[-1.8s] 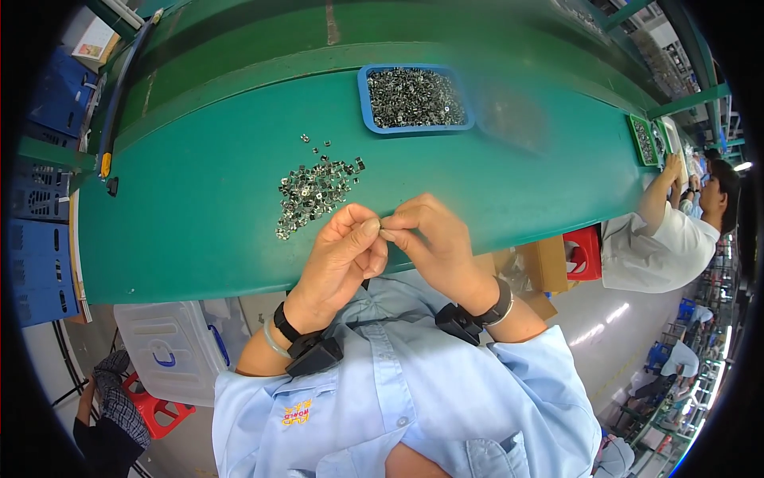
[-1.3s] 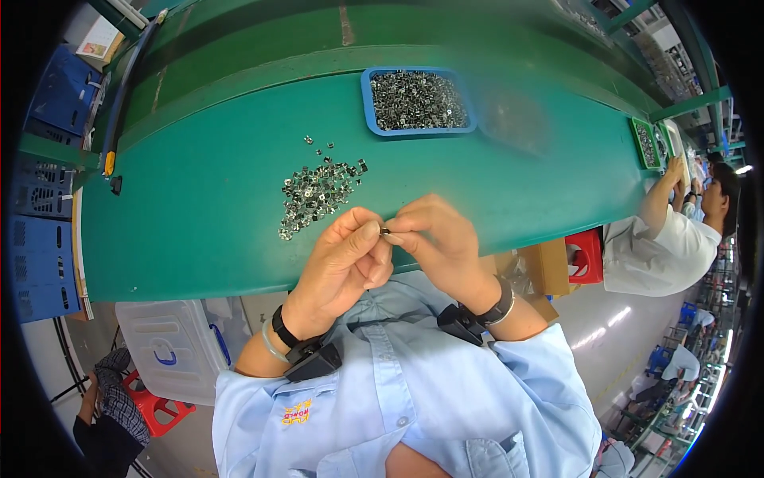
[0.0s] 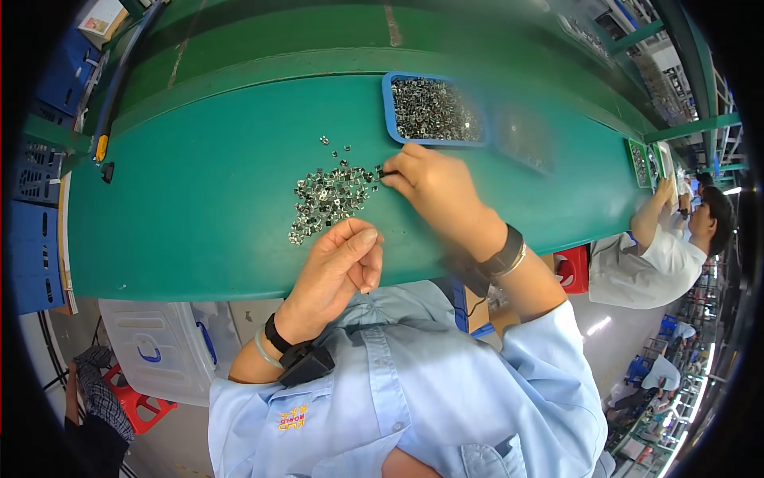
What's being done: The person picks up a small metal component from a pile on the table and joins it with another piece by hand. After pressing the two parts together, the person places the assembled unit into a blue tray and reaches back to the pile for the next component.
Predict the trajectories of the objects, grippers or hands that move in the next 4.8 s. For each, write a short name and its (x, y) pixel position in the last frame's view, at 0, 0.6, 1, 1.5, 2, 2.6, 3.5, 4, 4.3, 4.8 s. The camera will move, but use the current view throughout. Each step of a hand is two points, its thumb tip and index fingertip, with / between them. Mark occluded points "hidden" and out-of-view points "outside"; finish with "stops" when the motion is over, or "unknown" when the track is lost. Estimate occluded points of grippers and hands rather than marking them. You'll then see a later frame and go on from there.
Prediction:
small metal component: (381, 171) (408, 215) (417, 221) (414, 229) (414, 234) (418, 234) (423, 238) (424, 237) (424, 244) (427, 244)
left hand: (366, 229)/(376, 241) (392, 210)/(398, 213) (395, 215)/(408, 226) (394, 221)/(405, 230) (394, 225)/(401, 235) (395, 222)/(406, 229) (400, 228)/(408, 239) (401, 227)/(404, 240) (399, 229)/(405, 242) (406, 235)/(407, 246)
right hand: (394, 175)/(397, 167) (410, 223)/(414, 208) (412, 230)/(419, 219) (410, 234)/(416, 226) (411, 241)/(415, 232) (414, 236)/(420, 230) (416, 240)/(420, 232) (417, 238)/(419, 230) (419, 245)/(419, 236) (419, 246)/(419, 237)

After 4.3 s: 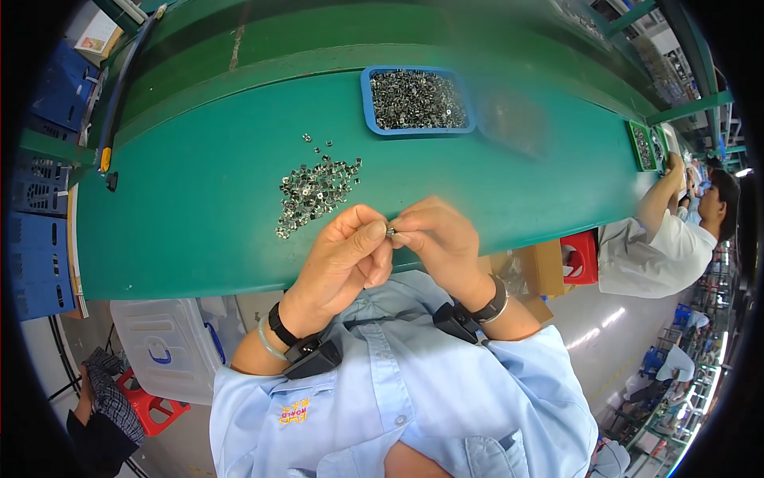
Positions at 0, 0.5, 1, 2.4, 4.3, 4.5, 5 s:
small metal component: hidden hidden hidden (367, 163) (387, 218) (389, 223) (388, 224)
left hand: (373, 218)/(382, 232) (381, 224)/(384, 235) (379, 218)/(388, 225) (354, 227)/(363, 225) (373, 210)/(377, 220) (369, 210)/(380, 223) (373, 214)/(387, 229)
right hand: (398, 234)/(397, 225) (397, 235)/(397, 227) (398, 229)/(401, 224) (380, 170)/(371, 159) (393, 227)/(394, 216) (393, 231)/(397, 220) (394, 233)/(397, 223)

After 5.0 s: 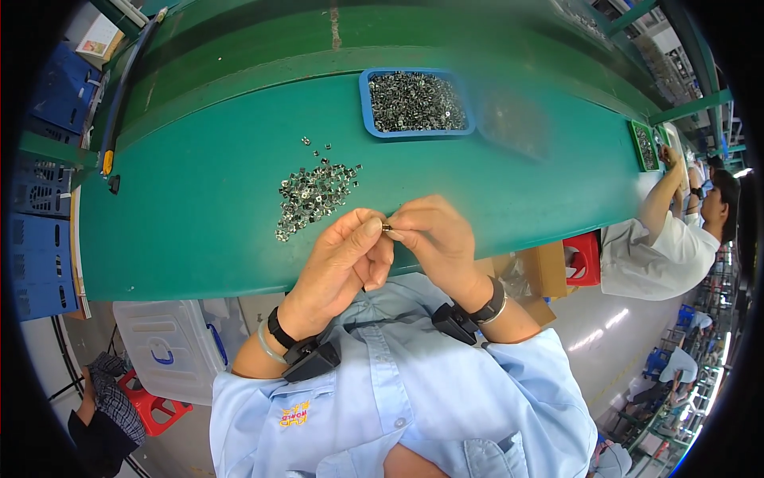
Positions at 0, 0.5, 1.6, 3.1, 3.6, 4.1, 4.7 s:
small metal component: hidden hidden hidden hidden hidden (325, 157) (376, 206)
left hand: (370, 217)/(385, 232) (373, 222)/(382, 230) (376, 221)/(385, 228) (376, 213)/(381, 228) (346, 220)/(357, 220) (324, 216)/(338, 216) (362, 209)/(374, 214)
right hand: (392, 236)/(395, 226) (393, 233)/(397, 222) (394, 234)/(398, 225) (393, 230)/(395, 223) (403, 113)/(400, 104) (340, 158)/(340, 148) (382, 216)/(379, 204)

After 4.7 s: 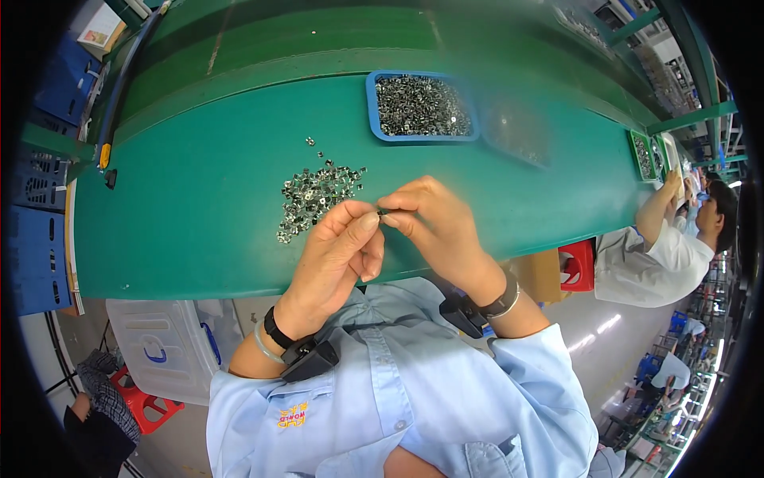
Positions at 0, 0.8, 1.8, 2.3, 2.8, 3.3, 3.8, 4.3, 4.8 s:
small metal component: (382, 212) (387, 226) (398, 237) (393, 235) (393, 230) (399, 225) hidden hidden hidden
small metal component: hidden hidden hidden hidden hidden hidden hidden (359, 189) (377, 230)
left hand: (368, 215)/(379, 220) (377, 221)/(384, 228) (383, 228)/(390, 237) (379, 221)/(384, 233) (381, 220)/(389, 231) (389, 225)/(391, 230) (351, 229)/(357, 229) (338, 228)/(347, 228) (364, 222)/(381, 231)
right hand: (387, 221)/(385, 209) (393, 236)/(398, 225) (399, 242)/(405, 233) (396, 243)/(402, 233) (397, 237)/(402, 229) (403, 231)/(405, 227) (443, 115)/(445, 106) (369, 197)/(370, 185) (387, 239)/(391, 225)

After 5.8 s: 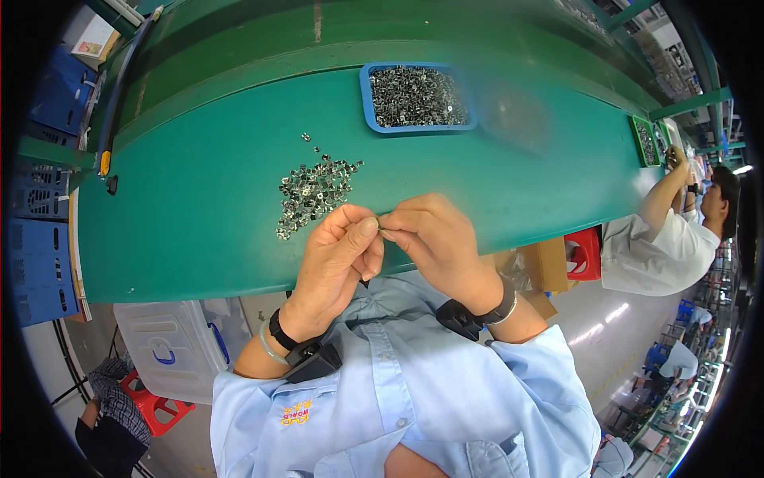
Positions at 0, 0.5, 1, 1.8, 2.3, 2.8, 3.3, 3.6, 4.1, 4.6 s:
small metal component: (378, 226) (378, 224) (379, 229) (385, 232) (385, 232) (386, 221) (415, 165) hidden hidden hidden
small metal component: (361, 163) (361, 163) (361, 163) (361, 163) (361, 163) (361, 163) (361, 163) (361, 163) (372, 200) (381, 216)
left hand: (367, 220)/(377, 222) (367, 225)/(376, 227) (371, 227)/(375, 231) (367, 225)/(377, 236) (369, 224)/(374, 233) (369, 216)/(379, 226) (363, 216)/(376, 222) (353, 223)/(363, 226) (354, 210)/(367, 211) (367, 213)/(386, 222)
right hand: (390, 235)/(390, 222) (386, 232)/(386, 220) (386, 238)/(387, 227) (389, 240)/(391, 228) (388, 238)/(389, 229) (392, 227)/(393, 221) (416, 175)/(417, 166) (394, 144)/(389, 131) (382, 205)/(377, 193) (388, 227)/(384, 208)

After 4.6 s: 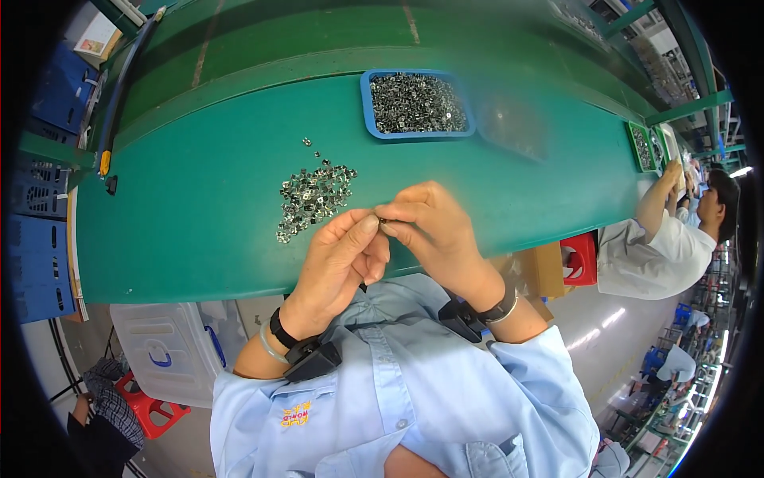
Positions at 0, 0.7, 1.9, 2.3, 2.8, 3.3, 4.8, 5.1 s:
left hand: (367, 217)/(385, 225) (368, 218)/(378, 227) stops
right hand: (387, 231)/(383, 212) (386, 229)/(385, 216) (384, 240)/(385, 229) (383, 238)/(384, 229) (386, 235)/(386, 224) (386, 236)/(385, 228) (387, 233)/(390, 223) (387, 235)/(390, 224)

